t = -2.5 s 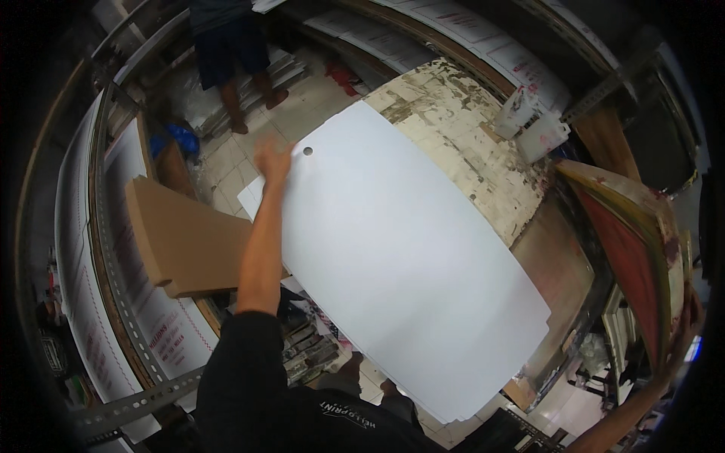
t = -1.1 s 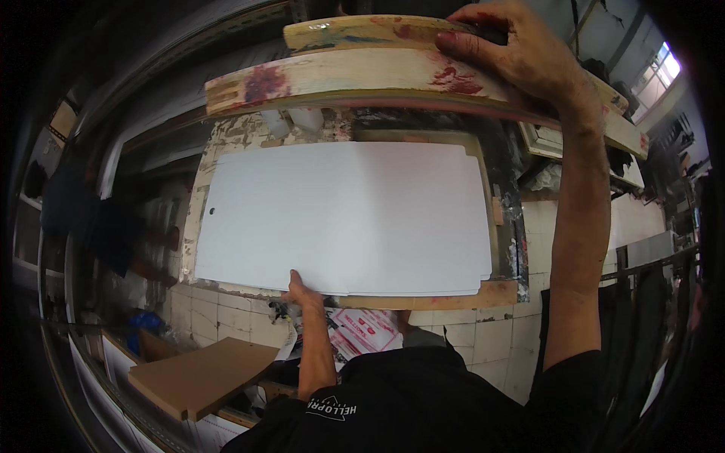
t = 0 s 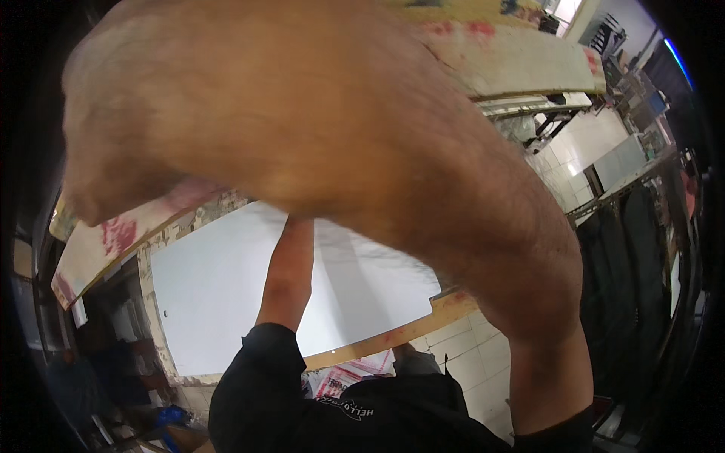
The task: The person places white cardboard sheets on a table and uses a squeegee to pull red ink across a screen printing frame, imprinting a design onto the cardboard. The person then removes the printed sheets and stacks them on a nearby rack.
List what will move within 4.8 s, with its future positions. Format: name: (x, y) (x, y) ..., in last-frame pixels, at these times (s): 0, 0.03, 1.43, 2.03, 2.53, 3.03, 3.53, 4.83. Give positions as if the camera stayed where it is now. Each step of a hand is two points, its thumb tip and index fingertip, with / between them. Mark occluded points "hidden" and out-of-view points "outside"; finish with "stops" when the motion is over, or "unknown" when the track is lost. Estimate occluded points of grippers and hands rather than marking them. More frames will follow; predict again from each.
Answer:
wooden screen printing frame: (453, 74) (453, 59) (174, 200) (157, 215) (219, 179) (214, 245) (231, 281) (329, 247)
wooden squeegee: (464, 9) (465, 3) hidden hidden (222, 71) hidden hidden (315, 145)
white cardboard sheet: (297, 289) (296, 285) (304, 259) (304, 257) (286, 263) (287, 258) (285, 260) (211, 301)
left hand: (329, 167)/(304, 160) (331, 167)/(306, 159) (177, 337)/(178, 345) (186, 336)/(176, 344) (229, 353)/(234, 350) (241, 352)/(249, 345) (333, 342)/(332, 318) (312, 384)/(285, 374)
right hand: (139, 210)/(211, 137) (140, 209)/(210, 136) (132, 84)/(179, 40) (121, 140)/(165, 85) (222, 98)/(255, 27) (170, 183)/(198, 135) (199, 266)/(238, 209) (293, 154)/(287, 144)

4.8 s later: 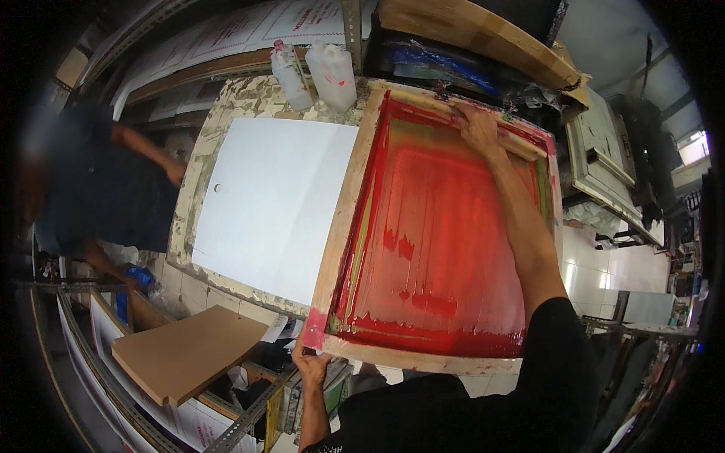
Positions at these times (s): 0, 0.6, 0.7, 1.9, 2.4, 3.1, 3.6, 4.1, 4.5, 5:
wooden screen printing frame: (436, 226) (450, 229) (451, 234) (441, 230) stops
wooden squeegee: (481, 128) (466, 241) (455, 310) (460, 204) (465, 138) (507, 118) (544, 155) (455, 308) (445, 317) (464, 209)
left hand: (337, 346)/(311, 322) (339, 341)/(319, 317) (342, 338)/(321, 314) (343, 334)/(321, 315) (338, 335)/(318, 318) (335, 332)/(318, 317) (336, 328)/(318, 313) (342, 327)/(321, 310) (344, 326)/(323, 308) (344, 335)/(321, 314)
right hand: (456, 121)/(455, 108) (454, 243)/(451, 233) (442, 312)/(441, 301) (456, 208)/(453, 178) (453, 137)/(448, 111) (511, 126)/(518, 102) (546, 172)/(562, 147) (455, 313)/(458, 284) (435, 323)/(433, 295) (458, 214)/(457, 185)

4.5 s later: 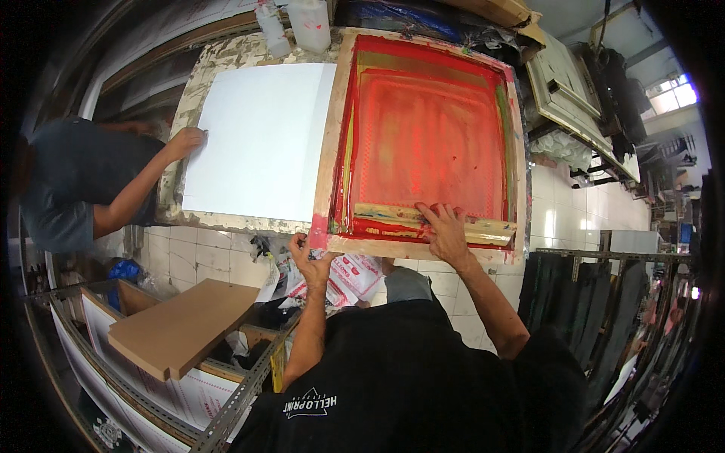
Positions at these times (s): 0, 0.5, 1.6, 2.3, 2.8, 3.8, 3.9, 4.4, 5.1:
wooden screen printing frame: (425, 142) (421, 145) (422, 147) (487, 49) (490, 6) (502, 11) (503, 15) (448, 135) (423, 143)
wooden squeegee: (436, 223) (437, 125) (440, 98) (526, 12) hidden hidden hidden (472, 191) (435, 159)
white cardboard sheet: hidden hidden hidden hidden (473, 163) (360, 145) (360, 146) (256, 138) (256, 138)
left hand: (338, 251)/(315, 235) (339, 260)/(315, 240) (332, 265)/(310, 247) (329, 198)/(254, 150) (409, 260)/(403, 225) (272, 206)/(277, 209) (272, 207)/(276, 210) (331, 219)/(290, 182) (342, 257)/(317, 234)
right hand: (427, 232)/(421, 201) (433, 132)/(428, 105) (430, 104)/(422, 87) (532, 34)/(531, 15) outside unknown

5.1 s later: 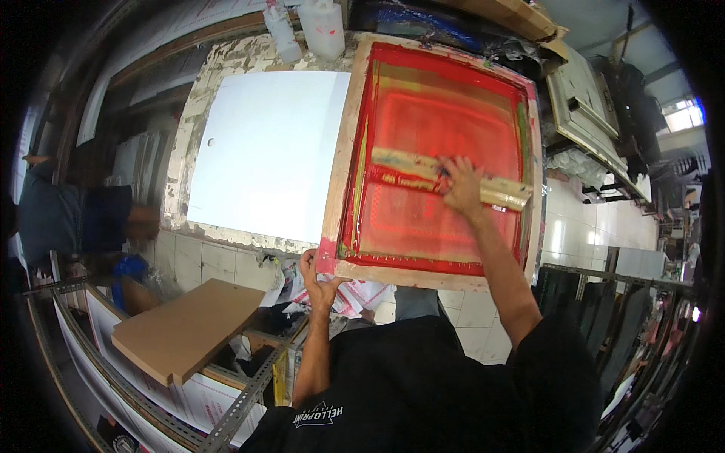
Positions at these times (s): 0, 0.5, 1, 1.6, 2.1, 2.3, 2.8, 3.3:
wooden screen printing frame: (438, 162) (432, 167) (438, 165) (491, 176) (565, 89) (565, 76) (545, 66) (515, 47)
wooden squeegee: (450, 180) (452, 75) (456, 99) (508, 239) outside outside hidden hidden
white cardboard sheet: (270, 156) (270, 156) (270, 156) (270, 156) (366, 162) (366, 161) (365, 158) (262, 171)
left hand: (349, 276)/(324, 252) (340, 279)/(320, 262) (340, 285)/(321, 263) (324, 239)/(273, 207) (275, 201)/(286, 202) (271, 200)/(278, 203) (269, 211)/(267, 214) (175, 243)/(179, 242)
right hand: (443, 182)/(441, 155) (448, 77)/(442, 53) (447, 99)/(436, 83) (489, 252)/(503, 208) (609, 25)/(591, 1) (614, 17)/outside (609, 5)/outside (606, 8)/outside

